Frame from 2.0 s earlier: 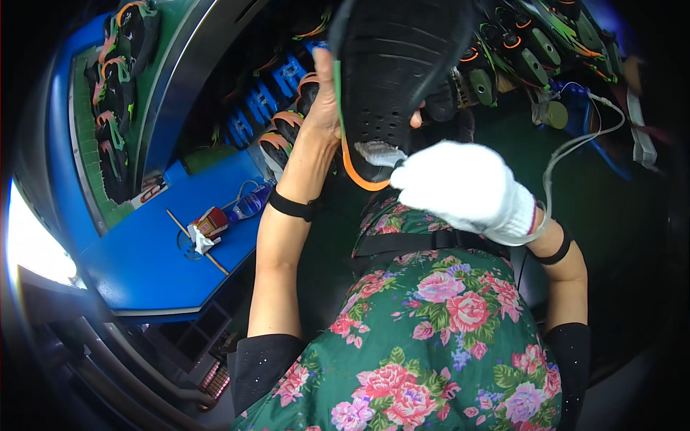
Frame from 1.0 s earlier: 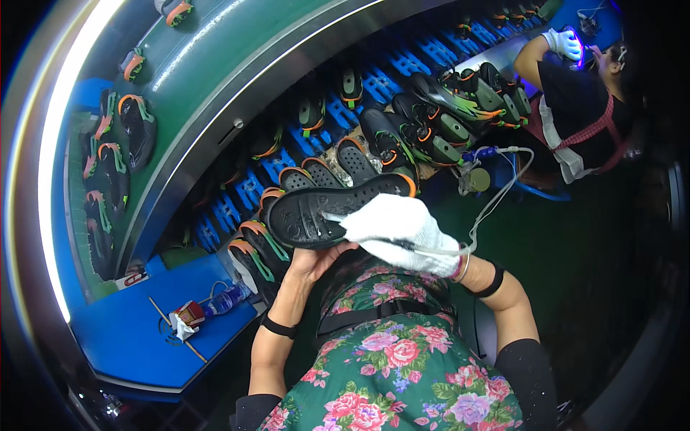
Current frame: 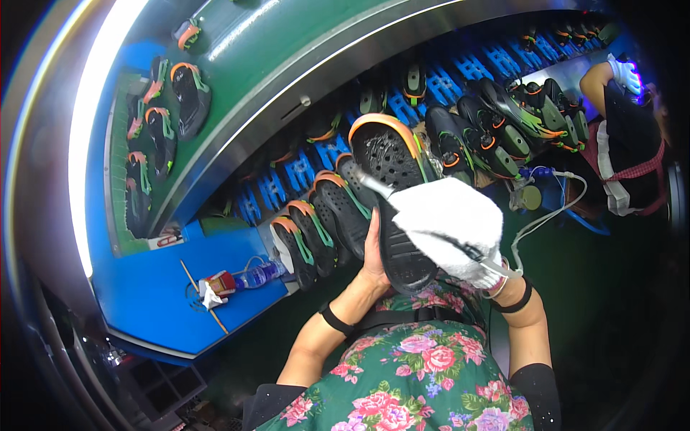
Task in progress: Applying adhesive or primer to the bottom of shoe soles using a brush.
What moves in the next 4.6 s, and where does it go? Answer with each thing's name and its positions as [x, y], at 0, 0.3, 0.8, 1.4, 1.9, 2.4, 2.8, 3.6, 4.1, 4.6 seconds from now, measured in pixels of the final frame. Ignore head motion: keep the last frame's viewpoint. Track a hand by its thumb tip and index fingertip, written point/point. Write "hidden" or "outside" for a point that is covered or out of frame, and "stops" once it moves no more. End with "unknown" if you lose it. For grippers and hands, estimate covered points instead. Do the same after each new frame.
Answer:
glue brush with feed tube: [394, 196] [386, 204] [395, 191] [416, 197] [400, 218] [400, 232] [413, 224] [406, 222] [423, 223] [412, 253]
black sole with orange toe: [396, 199] [387, 196] [373, 176] [378, 168] [374, 162] [364, 166] [364, 163] [380, 160] [373, 160] [382, 159]
left hand: [364, 212]/[411, 198] [356, 205]/[406, 194] [347, 187]/[398, 161] [347, 181]/[400, 154] [345, 179]/[406, 154] [335, 177]/[400, 150] [333, 177]/[400, 146] [349, 174]/[415, 147] [340, 170]/[412, 144] [338, 163]/[414, 143]
right hand: [419, 235]/[400, 209] [411, 232]/[395, 222] [414, 224]/[409, 215] [430, 213]/[429, 205] [420, 238]/[417, 234] [419, 256]/[415, 248] [428, 247]/[425, 239] [427, 239]/[420, 231] [434, 243]/[433, 235] [430, 270]/[426, 266]

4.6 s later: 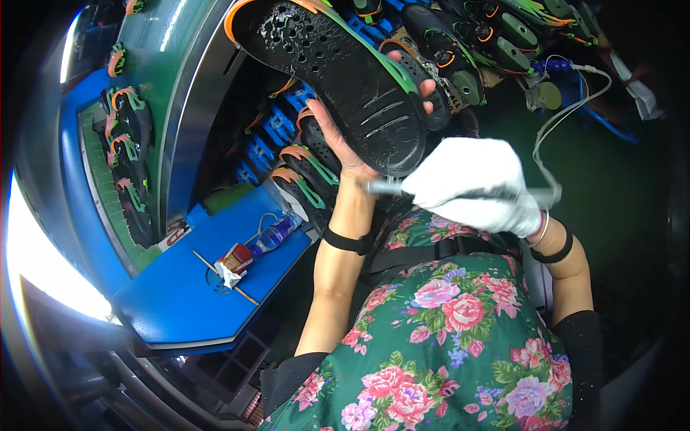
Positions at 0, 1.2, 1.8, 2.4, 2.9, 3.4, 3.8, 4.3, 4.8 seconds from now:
glue brush with feed tube: [408, 189] [397, 197] [413, 18] [422, 192] [416, 139] [461, 122] [501, 109] [501, 118] [375, 134]
black sole with orange toe: [345, 81] [412, 83] [404, 99] [288, 92] [168, 77] hidden hidden hidden [144, 73]
black sole with orange toe: hidden hidden hidden hidden hidden hidden hidden [227, 34] [381, 176]
left hand: [294, 102]/[381, 51] [339, 87]/[391, 75] [363, 105]/[423, 97] [240, 131]/[317, 69] [146, 108]/[162, 56] [175, 14]/outside unknown
right hand: [436, 205]/[428, 202] [427, 219]/[410, 217] [449, 55]/[423, 40] [443, 191]/[437, 180] [436, 138]/[415, 133] [473, 122]/[459, 115] [515, 110]/[499, 97] [518, 116]/[494, 104] [405, 131]/[374, 112]

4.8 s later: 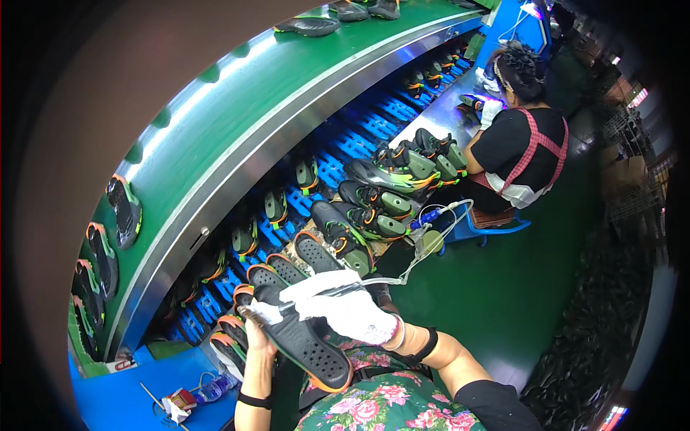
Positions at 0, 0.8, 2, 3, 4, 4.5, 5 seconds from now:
glue brush with feed tube: [289, 307] [268, 293] [247, 309] [235, 323] [246, 339] [252, 336] [257, 347]
black sole with orange toe: [299, 337] [293, 319] [260, 349] [258, 323] [233, 317] [221, 309] [216, 307]
left hand: [250, 296]/[267, 296] [250, 329]/[293, 296] [223, 363]/[248, 325] [230, 340]/[249, 302] [202, 336]/[239, 293] [190, 332]/[240, 290] [182, 332]/[230, 287]
right hand: [305, 304]/[288, 295] [294, 313]/[277, 305] [296, 337]/[282, 331] [267, 342]/[241, 332] [273, 350]/[253, 344] [279, 357]/[263, 358] [284, 359]/[265, 356]

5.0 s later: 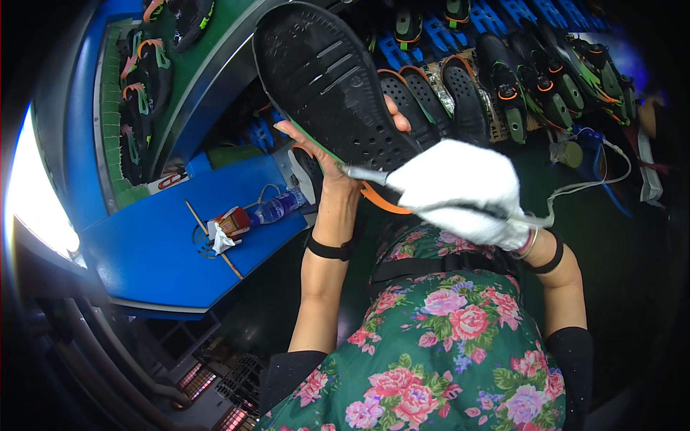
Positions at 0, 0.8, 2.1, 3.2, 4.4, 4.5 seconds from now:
glue brush with feed tube: [390, 179] [395, 173] [417, 180] [412, 212] [457, 150] [460, 151]
black sole with orange toe: [336, 102] [319, 91] [342, 90] [414, 125] stops
left hand: [263, 134]/[367, 80] [243, 142]/[350, 72] [255, 127]/[360, 61] [343, 93]/[436, 104] [350, 141]/[417, 123] [351, 143]/[419, 123]
right hand: [420, 210]/[402, 199] [420, 211]/[404, 201] [435, 218]/[427, 210] [441, 244]/[421, 243] [477, 178]/[474, 169] [477, 178]/[475, 168]

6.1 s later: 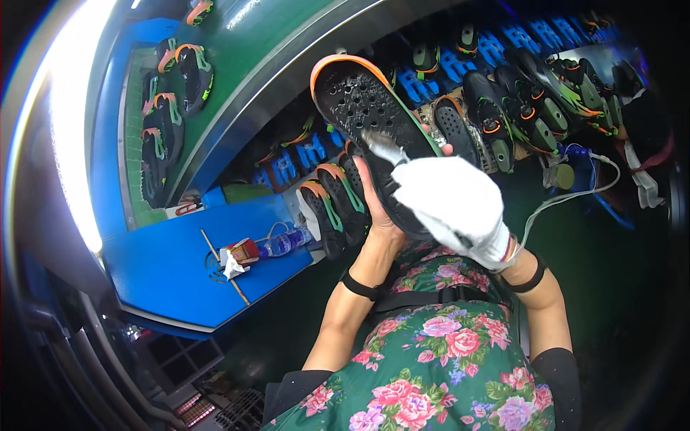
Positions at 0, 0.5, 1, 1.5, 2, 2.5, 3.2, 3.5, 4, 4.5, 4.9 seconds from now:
glue brush with feed tube: [403, 164] [406, 191] [404, 209] [417, 216] [420, 203] [408, 231] [426, 198] [445, 105] [425, 230] [466, 177] [464, 179]
black sole with orange toe: [379, 142] [368, 137] [364, 132] [386, 131] [417, 146] [421, 136] [405, 143] [426, 167] [386, 137] [227, 59] hidden
left hand: [342, 161]/[411, 124] [327, 151]/[392, 108] [322, 149]/[384, 104] [324, 155]/[401, 109] [349, 134]/[412, 123] [366, 133]/[408, 124] [361, 146]/[412, 134] [389, 165]/[443, 160] [342, 146]/[404, 125] [191, 89]/[232, 38] [201, 88]/[238, 49]
right hand: [423, 202]/[413, 193] [424, 217]/[416, 203] [424, 246]/[414, 239] [437, 235]/[434, 227] [440, 234]/[426, 231] [428, 260]/[409, 254] [443, 203]/[436, 192] [464, 135]/[449, 122] [437, 231]/[429, 221] [484, 174]/[474, 161] [483, 176]/[473, 165]

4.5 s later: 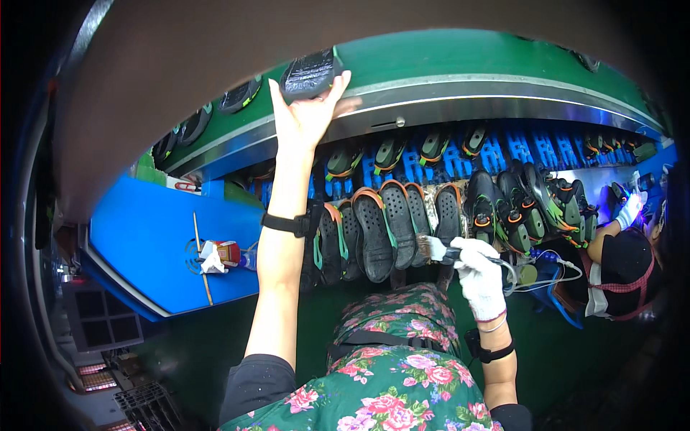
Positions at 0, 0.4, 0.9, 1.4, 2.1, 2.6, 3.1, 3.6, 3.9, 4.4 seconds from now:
glue brush with feed tube: [453, 254] [450, 256] [507, 256] [521, 256] [505, 238] [419, 239] [401, 241] [396, 246] [408, 245] [413, 243]
black sole with orange toe: [309, 75] hidden hidden hidden [296, 65] stops
black sole with orange toe: hidden hidden hidden hidden [359, 197] [391, 284] [389, 255] [405, 254] [406, 260] [393, 257]
left hand: [261, 81]/[317, 58] [262, 84]/[308, 67] [502, 74]/[497, 49] [505, 55]/[505, 39] [280, 149]/[274, 138] [357, 231]/[406, 238] [334, 234]/[395, 225] [357, 242]/[416, 234] [350, 243]/[415, 232] [336, 238]/[395, 217]
right hand: [469, 255]/[463, 244] [467, 257]/[461, 247] [520, 262]/[518, 249] [532, 260]/[527, 249] [518, 244]/[524, 227] [437, 242]/[428, 226] [414, 252]/[411, 238] [413, 280]/[404, 256] [418, 288]/[416, 262] [420, 281]/[418, 262]

